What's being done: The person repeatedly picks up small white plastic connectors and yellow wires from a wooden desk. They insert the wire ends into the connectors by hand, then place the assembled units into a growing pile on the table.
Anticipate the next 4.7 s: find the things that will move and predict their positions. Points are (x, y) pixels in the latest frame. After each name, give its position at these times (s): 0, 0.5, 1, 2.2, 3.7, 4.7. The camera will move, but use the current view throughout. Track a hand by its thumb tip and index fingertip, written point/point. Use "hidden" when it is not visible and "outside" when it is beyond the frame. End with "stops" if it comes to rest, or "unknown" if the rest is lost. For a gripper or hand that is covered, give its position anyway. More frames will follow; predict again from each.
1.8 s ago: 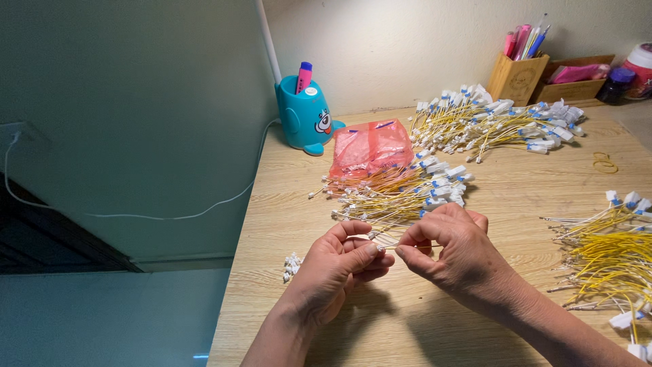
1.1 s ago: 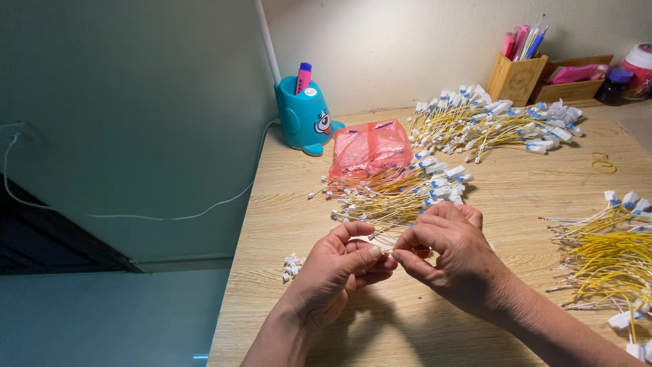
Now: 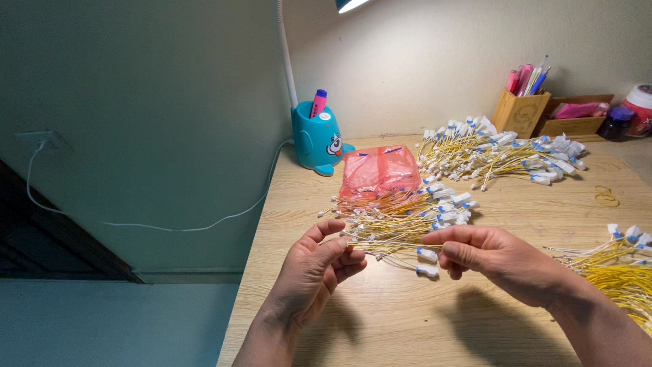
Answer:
yellow and white wire pair with white-blue plug: hidden hidden hidden (599, 245) (613, 243) (487, 239)
left hand: (347, 240)/(343, 225) (351, 246)/(339, 230) (351, 247)/(333, 235) (338, 244)/(335, 228) (341, 253)/(343, 237) (359, 258)/(366, 240)
right hand: (444, 250)/(424, 246) (451, 248)/(438, 237) (449, 246)/(439, 230) (621, 242)/(607, 242) outside (564, 211)/(542, 216)

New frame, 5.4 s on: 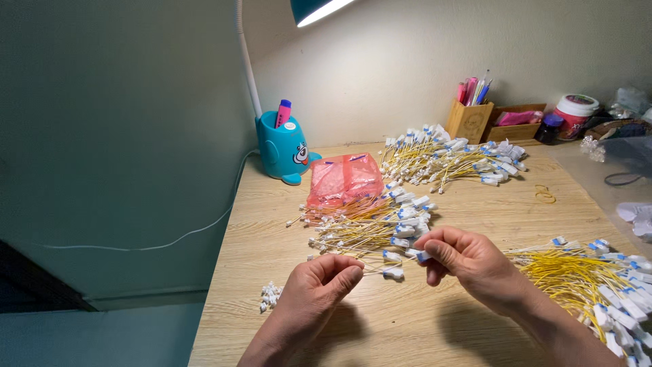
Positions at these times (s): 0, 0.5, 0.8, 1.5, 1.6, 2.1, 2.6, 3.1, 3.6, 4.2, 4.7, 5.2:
yellow and white wire pair with white-blue plug: (385, 264) (382, 316) (384, 297) (383, 259) (384, 258) (383, 264) (384, 284) (385, 295) (390, 303) (391, 306) (399, 302) (400, 295)
left hand: (359, 272)/(364, 274) (387, 308)/(392, 309) (376, 298)/(375, 309) (343, 263)/(343, 273) (345, 263)/(343, 273) (343, 268)/(345, 279) (349, 281)/(351, 295) (354, 281)/(359, 295) (284, 263)/(285, 262) (269, 305)/(265, 313) (337, 275)/(335, 265) (343, 276)/(342, 270)
right hand: (427, 247)/(415, 251) (408, 292)/(396, 295) (403, 275)/(394, 283) (432, 242)/(421, 247) (433, 242)/(422, 246) (428, 245)/(423, 257) (418, 265)/(419, 275) (365, 287)/(364, 294) (362, 298)/(361, 300) (361, 299)/(360, 303) (366, 290)/(364, 297) (368, 287)/(365, 289)

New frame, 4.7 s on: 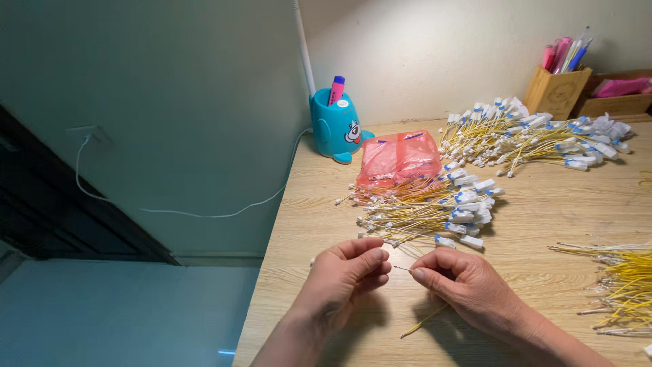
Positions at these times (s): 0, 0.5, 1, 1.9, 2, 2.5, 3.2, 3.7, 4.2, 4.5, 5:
yellow and white wire pair with white-blue plug: (450, 288) (452, 282) (453, 280) (453, 273) (452, 272) (455, 271) (449, 284) stops
small white plastic connector: (385, 256) (391, 260) (395, 261) (397, 260) (399, 261) (401, 265) (403, 266) (402, 265) (401, 265) (403, 267) (409, 273)
left hand: (383, 255)/(382, 245) (390, 257)/(389, 250) (396, 261)/(396, 255) (395, 260)/(399, 257) (396, 261)/(399, 257) (396, 262)/(402, 260) (399, 262)/(403, 260) (398, 265)/(402, 260) (397, 265)/(403, 259) (400, 266)/(404, 260) (407, 270)/(409, 267)
right hand: (414, 273)/(412, 280) (417, 270)/(413, 271) (420, 267)/(418, 268) (427, 263)/(424, 271) (425, 263)/(424, 271) (427, 265)/(422, 272) (420, 268)/(422, 275) (421, 266)/(423, 275) (423, 267)/(423, 275) (422, 268)/(423, 275) (418, 275)/(423, 281)

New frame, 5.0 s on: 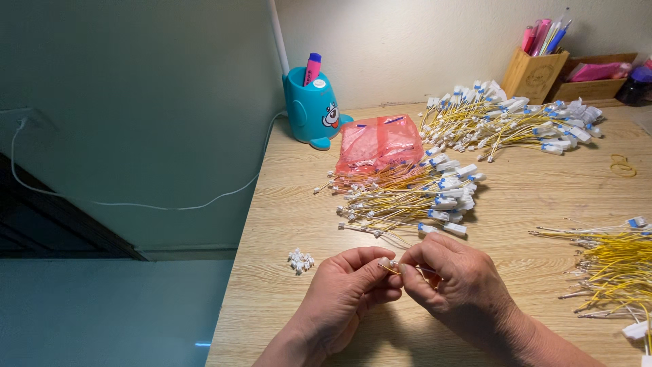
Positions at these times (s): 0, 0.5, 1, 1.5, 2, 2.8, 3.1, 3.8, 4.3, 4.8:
yellow and white wire pair with white-blue plug: (435, 279) (435, 277) (437, 271) (436, 260) (442, 260) stops
small white plastic connector: (392, 264) (385, 258) (379, 250) (378, 250) (380, 253) (384, 256) stops
left hand: (390, 262)/(392, 258) (384, 255)/(389, 252) (374, 249)/(377, 244) (372, 248)/(376, 243) (375, 250)/(373, 244) (378, 255)/(378, 248) (381, 258)/(379, 247) (384, 262)/(380, 249) stops
right hand: (401, 267)/(407, 273) (390, 272)/(390, 256) (390, 265)/(398, 261) (400, 259)/(398, 257) (403, 252)/(405, 260) (406, 251)/(406, 262) (399, 256)/(403, 260) (406, 259)/(405, 268) stops

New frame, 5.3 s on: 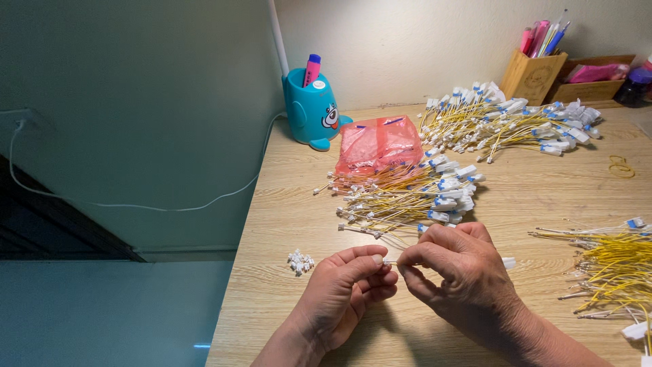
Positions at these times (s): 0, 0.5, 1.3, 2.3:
yellow and white wire pair with white-blue plug: (446, 263) (446, 265) (448, 268) (418, 236)
small white plastic connector: (385, 262) (386, 262) (390, 265) (365, 242)
left hand: (382, 261)/(384, 253) (382, 261)/(384, 254) (386, 264)/(388, 256) (358, 240)/(362, 236)
right hand: (407, 261)/(404, 268) (409, 263)/(405, 270) (405, 263)/(403, 272) (434, 243)/(430, 235)

